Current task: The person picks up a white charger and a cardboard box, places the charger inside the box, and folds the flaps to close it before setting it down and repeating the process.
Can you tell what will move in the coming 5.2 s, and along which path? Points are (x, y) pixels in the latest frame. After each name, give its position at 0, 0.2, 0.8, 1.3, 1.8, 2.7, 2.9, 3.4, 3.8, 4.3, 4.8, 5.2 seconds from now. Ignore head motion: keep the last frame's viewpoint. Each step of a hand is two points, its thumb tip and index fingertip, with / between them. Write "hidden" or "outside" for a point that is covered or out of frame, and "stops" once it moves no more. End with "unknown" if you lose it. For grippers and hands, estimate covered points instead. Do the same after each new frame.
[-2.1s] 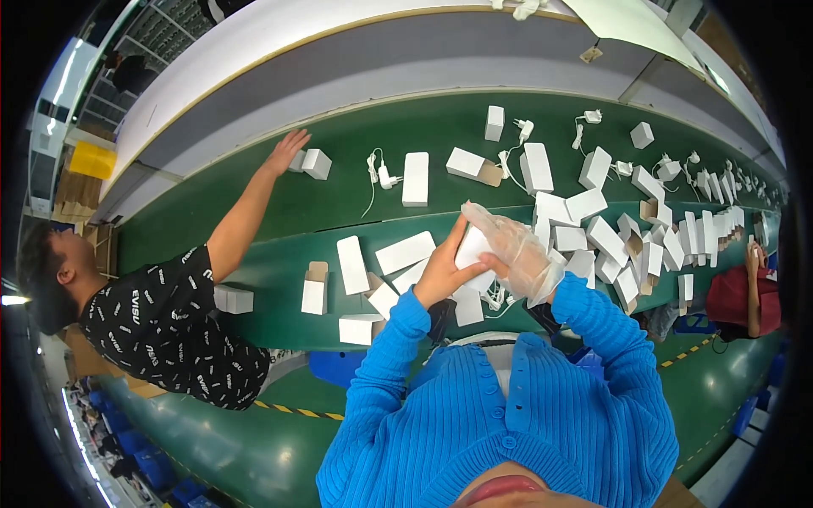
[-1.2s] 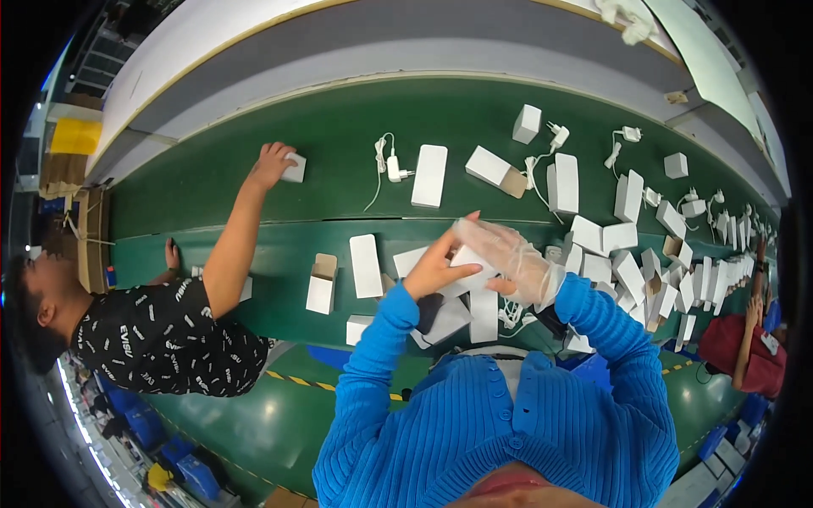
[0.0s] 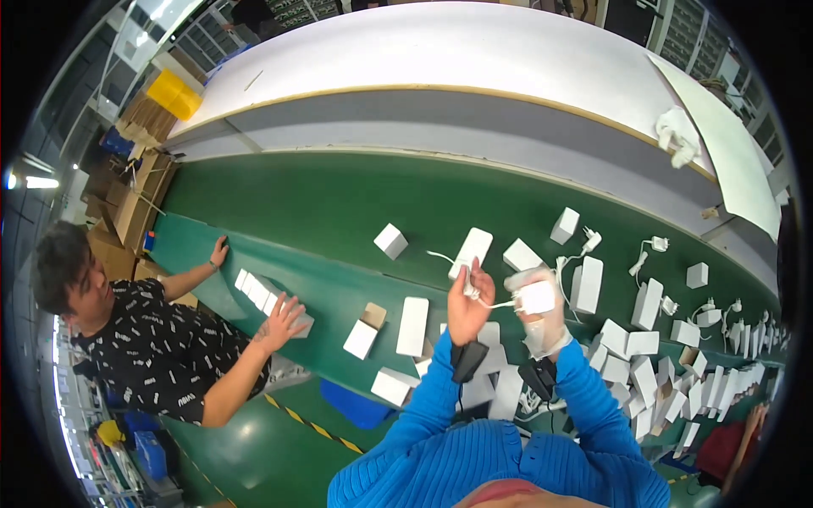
white charger with cable: (533, 298) (556, 312) (509, 312) (532, 312) (512, 287) (532, 364) (528, 357) (513, 331) hidden hidden hidden hidden
white cardboard box: (473, 251) (473, 251) (473, 251) (435, 248) (467, 266) (511, 372) (513, 380) (509, 346) (526, 355) stops
left hand: (452, 266)/(478, 259) (461, 270)/(482, 266) (498, 276)/(506, 268) (441, 266)/(422, 245) (468, 290)/(470, 246) (507, 391)/(517, 348) (509, 399)/(522, 359) (496, 332)/(499, 317) (517, 335)/(522, 325) (516, 344)/(523, 324) (521, 341)/(515, 317) unknown
right hand: (511, 303)/(519, 278) (542, 310)/(553, 288) (501, 324)/(510, 298) (528, 320)/(525, 307) (511, 297)/(514, 268) (529, 380)/(526, 366) (524, 385)/(520, 375) (504, 358)/(515, 321) (514, 355)/(539, 320) (519, 352)/(536, 323) (516, 349)/(531, 326) (529, 339)/(533, 320)

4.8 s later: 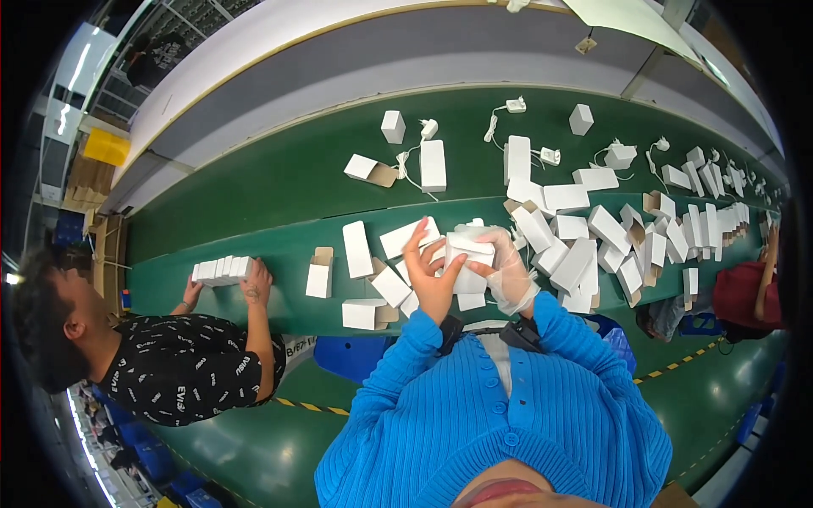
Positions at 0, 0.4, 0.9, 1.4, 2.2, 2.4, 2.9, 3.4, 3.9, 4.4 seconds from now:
white cardboard box: (469, 260) (464, 263) (461, 264) (432, 246) (406, 239) (338, 207) (303, 183) stops
white charger with cable: (428, 130) (428, 130) (428, 130) (428, 130) (428, 130) (428, 130) (417, 138) (444, 170) (430, 171) (418, 178)
right hand: (466, 268)/(476, 238) (479, 253)/(477, 231) (478, 249)/(462, 223) (464, 250)/(452, 222) (451, 271)/(424, 234) (459, 193)/(449, 160) (444, 157)/(432, 150) (499, 220)/(485, 203) (450, 234)/(455, 193) (456, 221)/(458, 196)

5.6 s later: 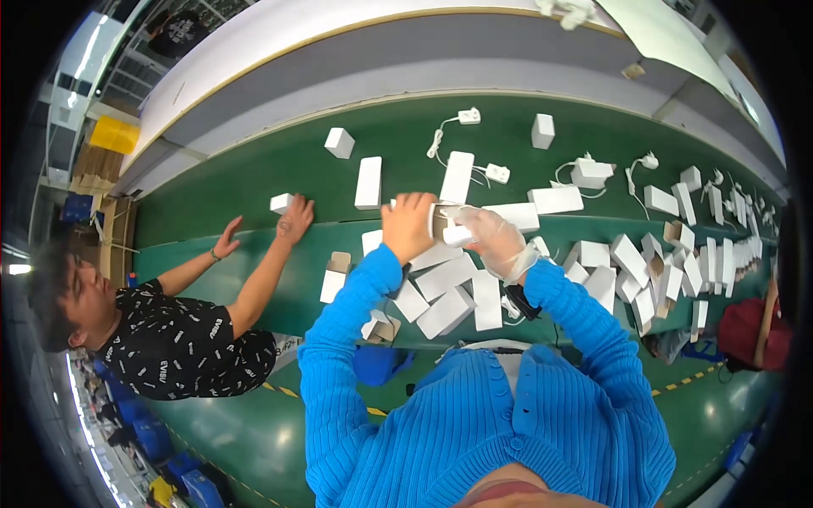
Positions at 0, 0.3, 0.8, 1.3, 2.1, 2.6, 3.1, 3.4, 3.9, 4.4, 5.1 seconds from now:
white charger with cable: (456, 234) (475, 247) (504, 246) hidden hidden hidden hidden hidden hidden hidden hidden
white cardboard box: (426, 221) (460, 247) (502, 252) (501, 263) (504, 279) (499, 282) (499, 284) (500, 288) (498, 290) (508, 272) (499, 274)
left hand: (432, 228)/(432, 200) (474, 264)/(462, 225) (507, 269)/(473, 222) (493, 276)/(501, 256) (500, 272)/(504, 247) (493, 273)/(491, 250) (500, 274)/(504, 261) (498, 278)/(503, 268) (495, 276)/(501, 272) (514, 304)/(498, 235) (507, 308)/(492, 238)
right hand: (471, 244)/(457, 217) (497, 253)/(482, 235) (487, 259)/(508, 215) (491, 276)/(505, 243) (499, 270)/(507, 222) (499, 276)/(511, 244) (501, 278)/(528, 229) (500, 282)/(515, 232) (505, 280)/(511, 246) (521, 264)/(522, 242) (504, 272)/(503, 234)

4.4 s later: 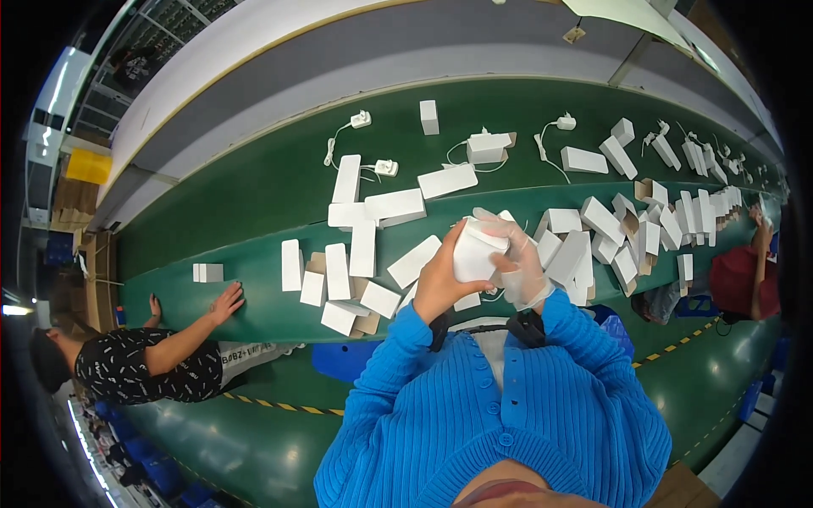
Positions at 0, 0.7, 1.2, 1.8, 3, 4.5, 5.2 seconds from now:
white cardboard box: (478, 254) (471, 258) (399, 232) (286, 220) hidden hidden hidden
white charger with cable: (360, 121) (360, 121) (360, 121) (360, 121) (289, 128) hidden hidden
white charger with cable: (385, 168) (385, 168) (385, 168) (385, 168) (309, 133) hidden hidden
white charger with cable: (481, 135) (481, 135) (481, 135) (481, 135) (447, 139) hidden hidden
white cardboard box: (489, 149) (489, 149) (489, 149) (489, 149) (489, 149) (432, 167) (412, 239)
white charger with cable: (565, 123) (565, 123) (565, 123) (565, 123) (565, 123) (501, 120) (500, 110)
left hand: (490, 285)/(464, 220) (484, 291)/(458, 224) (400, 248)/(376, 220) (281, 209)/(254, 208) (316, 152)/(301, 141) (413, 166)/(425, 144) (438, 237)/(427, 221)
right hand: (491, 245)/(488, 222) (474, 255)/(469, 218) (485, 244)/(472, 198) (534, 194)/(526, 180) (454, 147)/(453, 133) (502, 146)/(509, 126) (491, 119)/(485, 120)

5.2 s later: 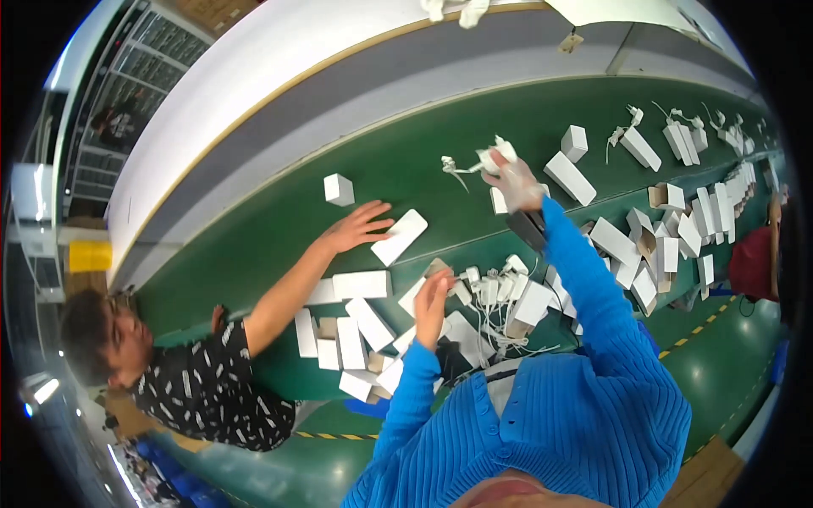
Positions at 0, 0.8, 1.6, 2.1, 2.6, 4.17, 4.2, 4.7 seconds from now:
white cardboard box: (424, 290) (428, 281) (428, 260) (451, 281) (461, 285) (498, 302) (497, 309) (502, 345)
white charger with cable: (497, 156) (494, 335) (507, 303) (472, 287) (500, 298) (494, 306) (492, 313) hidden
left hand: (450, 285)/(438, 266) (448, 283)/(471, 282) (425, 279)/(408, 255) (460, 292)/(453, 263) (457, 302)/(441, 276) (497, 319)/(473, 296) (496, 322)/(476, 300) (486, 332)/(482, 318)
right hand: (490, 151)/(485, 149) (495, 343)/(490, 317) (507, 302)/(502, 289) (483, 282)/(465, 264) (518, 293)/(502, 279) (497, 314)/(505, 267) (498, 317)/(505, 268) (507, 342)/(501, 307)

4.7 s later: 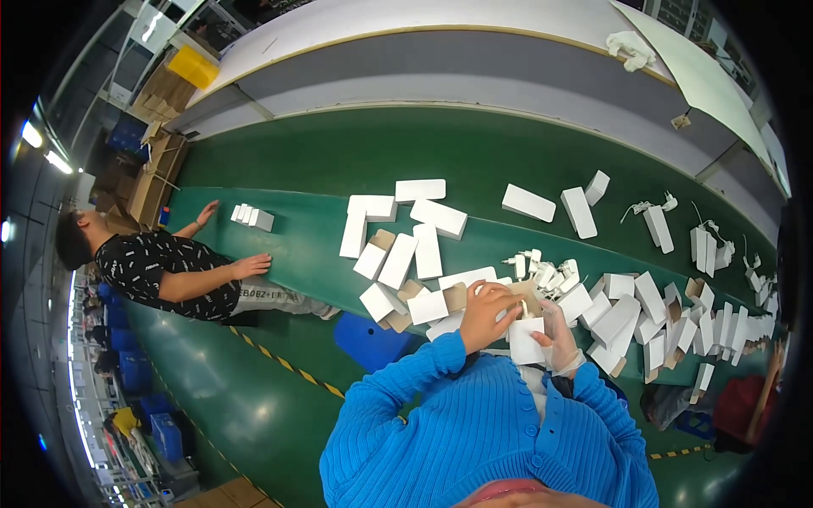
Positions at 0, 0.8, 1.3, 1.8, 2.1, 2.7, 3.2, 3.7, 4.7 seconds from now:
left hand: (518, 311)/(519, 298) (512, 331)/(524, 308) (518, 324)/(529, 307) (512, 324)/(521, 308) (510, 330)/(518, 316) (520, 351)/(523, 316) (521, 348)/(522, 315) unknown
right hand: (529, 334)/(539, 298) (525, 332)/(527, 308) (520, 327)/(523, 290) (520, 335)/(525, 305) (523, 323)/(522, 299) (532, 336)/(528, 318) (530, 329)/(521, 301) (526, 322)/(521, 308) (526, 333)/(513, 307)

